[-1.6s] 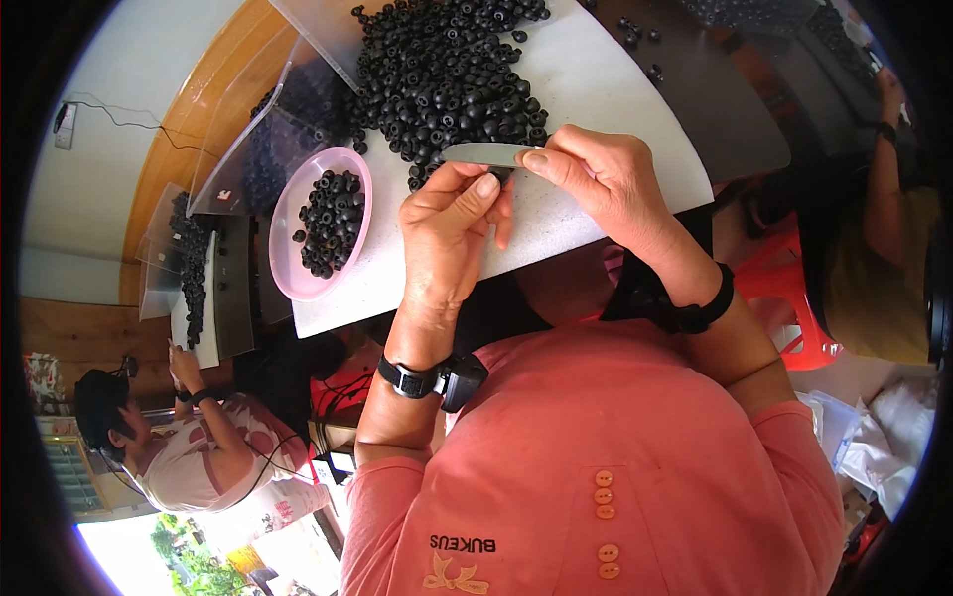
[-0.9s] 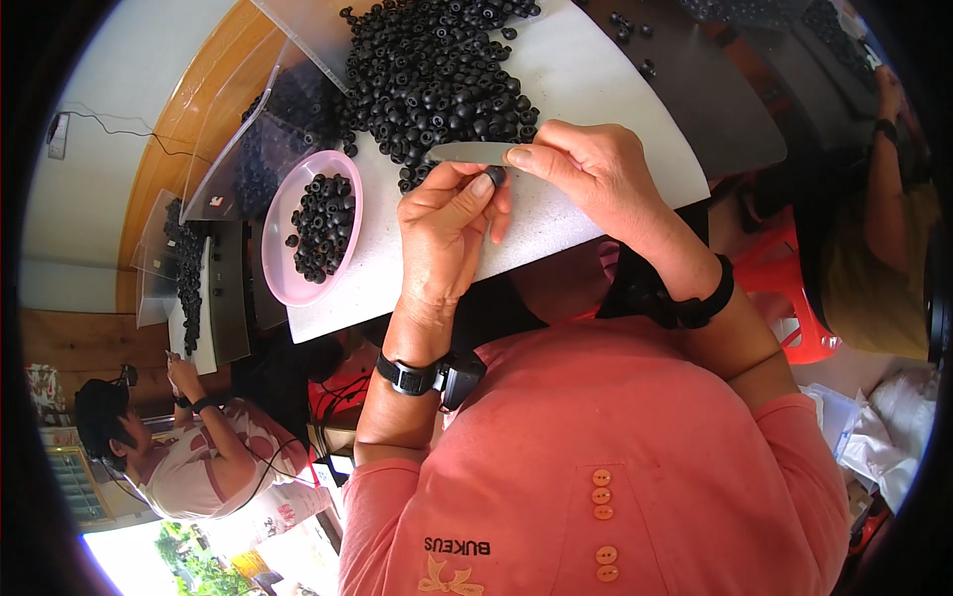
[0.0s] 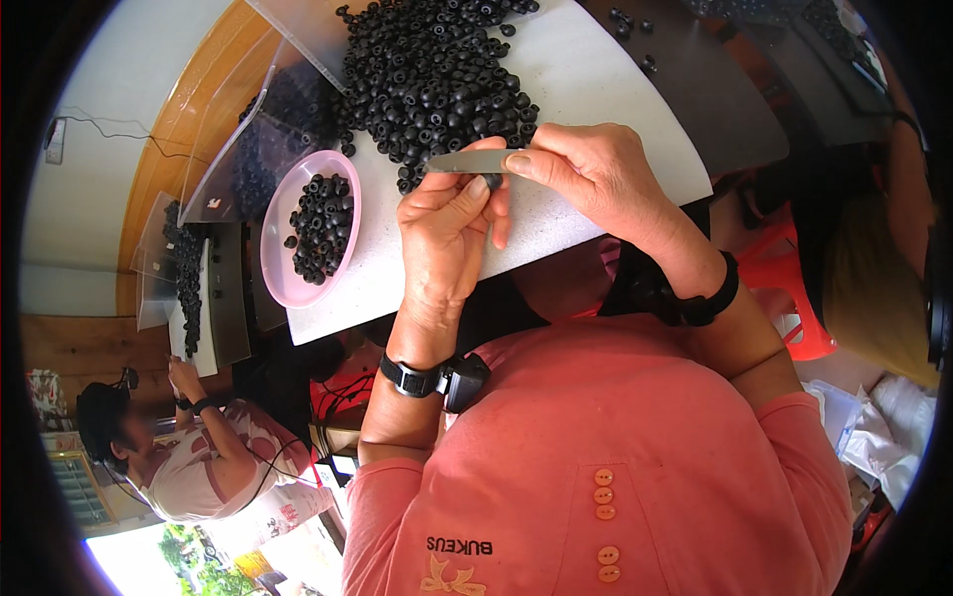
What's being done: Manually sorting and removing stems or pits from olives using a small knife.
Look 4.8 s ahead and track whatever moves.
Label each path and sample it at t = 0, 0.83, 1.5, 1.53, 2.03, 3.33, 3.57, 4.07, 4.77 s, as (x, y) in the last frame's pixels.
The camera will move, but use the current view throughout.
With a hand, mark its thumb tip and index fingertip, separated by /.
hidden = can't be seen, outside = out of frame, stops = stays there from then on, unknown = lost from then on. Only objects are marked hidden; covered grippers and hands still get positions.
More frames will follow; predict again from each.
small knife: (478, 161) (479, 167) (506, 129) (508, 125) (515, 123) (465, 138) (459, 138) (494, 125) (513, 111)
left hand: (479, 176)/(491, 141) (480, 176)/(497, 146) (465, 179)/(481, 148) (454, 183)/(468, 152) (354, 204)/(348, 187) (479, 161)/(485, 147) (496, 160)/(496, 152) (479, 182)/(489, 168) (517, 171)/(522, 144)
right hand: (510, 160)/(562, 177) (514, 165)/(553, 179) (547, 129)/(551, 161) (550, 129)/(552, 160) (558, 133)/(549, 155) (514, 151)/(530, 159) (510, 151)/(527, 154) (547, 136)/(541, 157) (560, 120)/(557, 154)

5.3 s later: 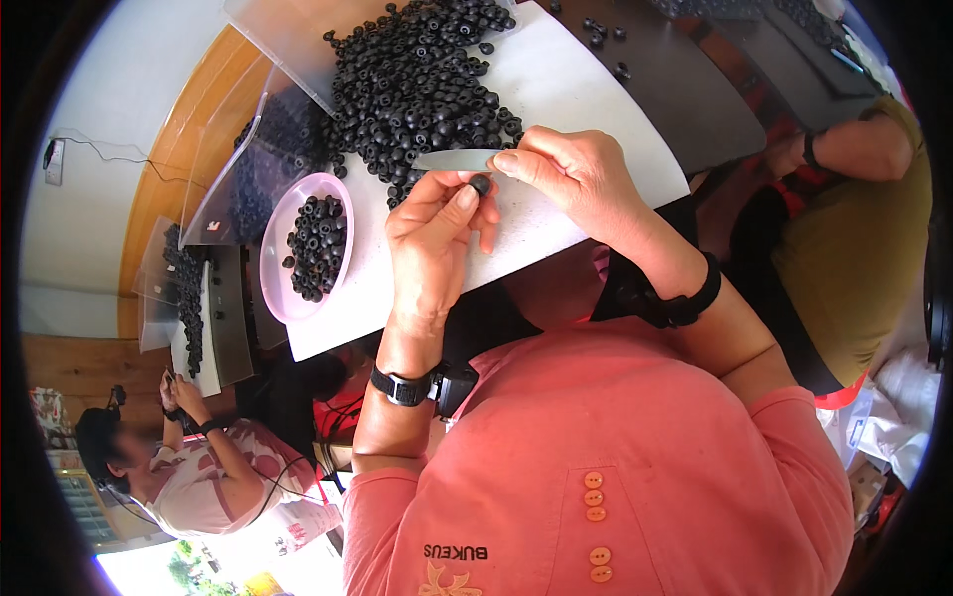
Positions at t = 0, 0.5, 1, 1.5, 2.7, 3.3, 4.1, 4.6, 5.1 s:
small knife: (460, 159) (458, 166) (456, 168) (460, 176) (493, 139) (487, 149) (484, 154) (447, 165) (452, 169)
black olive: hidden hidden hidden hidden hidden hidden (435, 219) (429, 208) (468, 221)
left hand: (467, 186)/(478, 172) (466, 188)/(475, 178) (465, 188)/(479, 167) (463, 192)/(476, 156) (387, 218)/(380, 210) (417, 225)/(413, 205) (435, 229)/(430, 216) (419, 223)/(419, 209) (462, 230)/(466, 209)
right hand: (498, 162)/(539, 178) (496, 165)/(538, 182) (492, 168)/(536, 183) (493, 174)/(535, 186) (533, 147)/(533, 170) (531, 155)/(530, 171) (527, 159)/(530, 172) (499, 175)/(509, 180) (499, 175)/(531, 182)

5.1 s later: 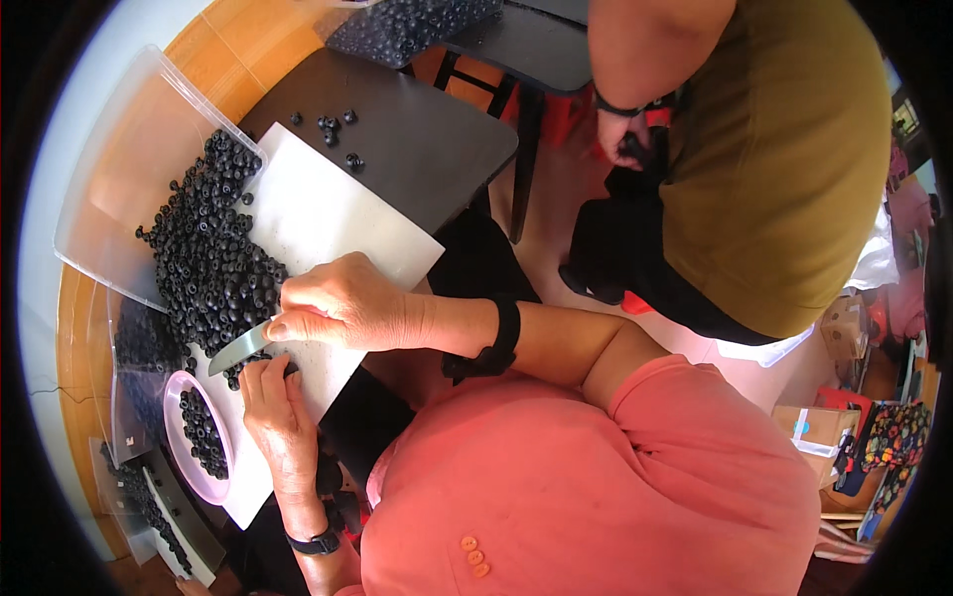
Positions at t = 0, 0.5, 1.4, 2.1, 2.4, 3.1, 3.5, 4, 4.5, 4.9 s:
small knife: (243, 347) (246, 347) (253, 348) (264, 333) (256, 340) (251, 347) stops
black olive: (290, 368) (285, 346) (291, 345) (294, 333) hidden hidden hidden hidden hidden hidden
left hand: (290, 377)/(283, 360) (282, 355)/(275, 331) (294, 354)/(286, 343) (297, 345)/(286, 337) (292, 336)/(284, 325) (286, 339)/(279, 330) (281, 342)/(273, 328) (291, 336)/(285, 330) stops

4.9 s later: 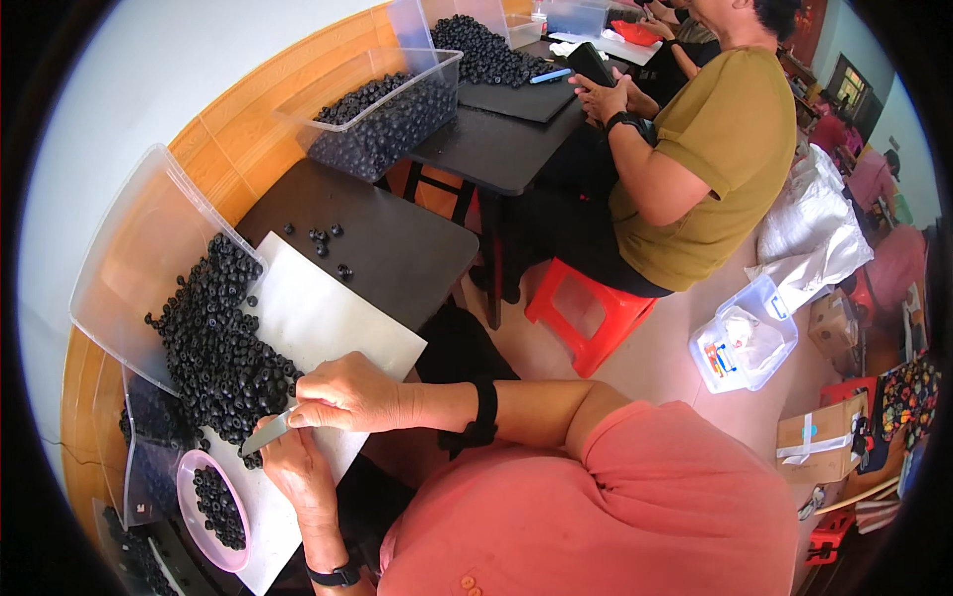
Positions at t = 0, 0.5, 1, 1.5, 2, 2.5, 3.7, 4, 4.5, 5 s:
small knife: (270, 432) (272, 432) (270, 431) (268, 438) (262, 442) (258, 450) (268, 443) (264, 408) (269, 396) (273, 396)
left hand: (299, 419)/(294, 415) (304, 423)/(297, 416) (304, 422)/(296, 416) (298, 428)/(294, 427) (288, 431)/(287, 432) (285, 429)/(282, 432) (300, 430)/(300, 427) (296, 425)/(288, 415) (283, 420)/(286, 404) (290, 416)/(289, 401)
right hand: (296, 420)/(321, 407) (296, 422)/(322, 407) (296, 422)/(320, 409) (297, 428)/(315, 413) (289, 431)/(312, 417) (281, 437)/(301, 423) (293, 429)/(312, 416) (289, 401)/(313, 398) (288, 389)/(312, 390) (288, 393)/(317, 389)

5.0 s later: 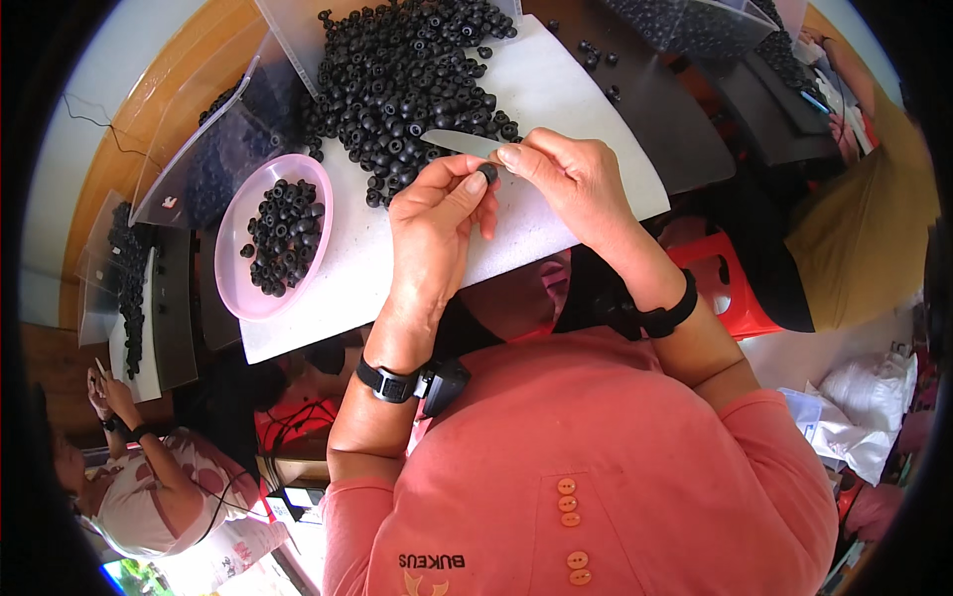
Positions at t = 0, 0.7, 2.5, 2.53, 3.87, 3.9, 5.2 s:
small knife: (469, 145) (463, 155) (464, 163) (463, 170) (519, 122) (520, 122) (514, 128)
left hand: (476, 176)/(485, 161) (471, 177)/(478, 169) (476, 186)/(491, 157) (476, 186)/(492, 160) (441, 180)/(456, 160) (440, 179)/(456, 160) (467, 209)/(458, 201)
right hand: (503, 150)/(519, 172) (498, 160)/(520, 176) (503, 166)/(530, 190) (503, 168)/(530, 190) (556, 144)/(542, 172) stops

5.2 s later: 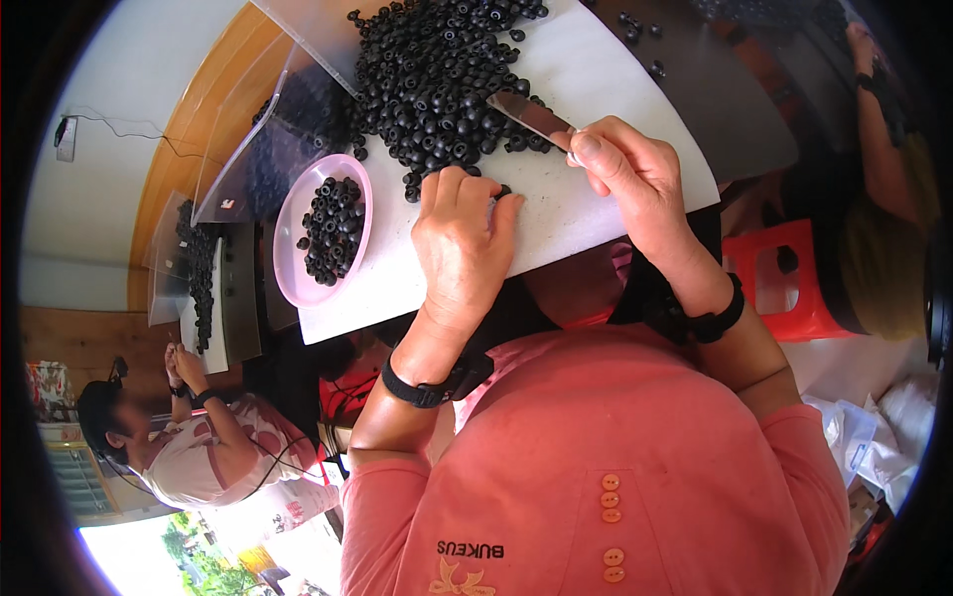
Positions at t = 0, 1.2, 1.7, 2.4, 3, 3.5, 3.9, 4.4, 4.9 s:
small knife: (536, 119) (496, 144) (492, 141) (498, 142) (491, 154) (489, 161) (488, 167) (497, 153) (525, 158)
black olive: (503, 192) (499, 197) (490, 196) (513, 171) (517, 178) (512, 180) (510, 185) (510, 176) (462, 176)
left hand: (506, 200)/(494, 193) (493, 213)/(497, 187) (480, 213)/(488, 199) (504, 175)/(514, 158) (504, 179)/(511, 168) (505, 181)/(512, 147) (499, 182)/(508, 153) (503, 179)/(511, 151) (444, 198)/(452, 161)
right hand: (576, 140)/(572, 165) (542, 156)/(558, 173) (539, 157)/(549, 174) (536, 149)/(562, 171) (529, 157)/(568, 178) (525, 164)/(572, 183) (524, 171)/(573, 185) (539, 156)/(561, 174) (555, 159)/(573, 185)

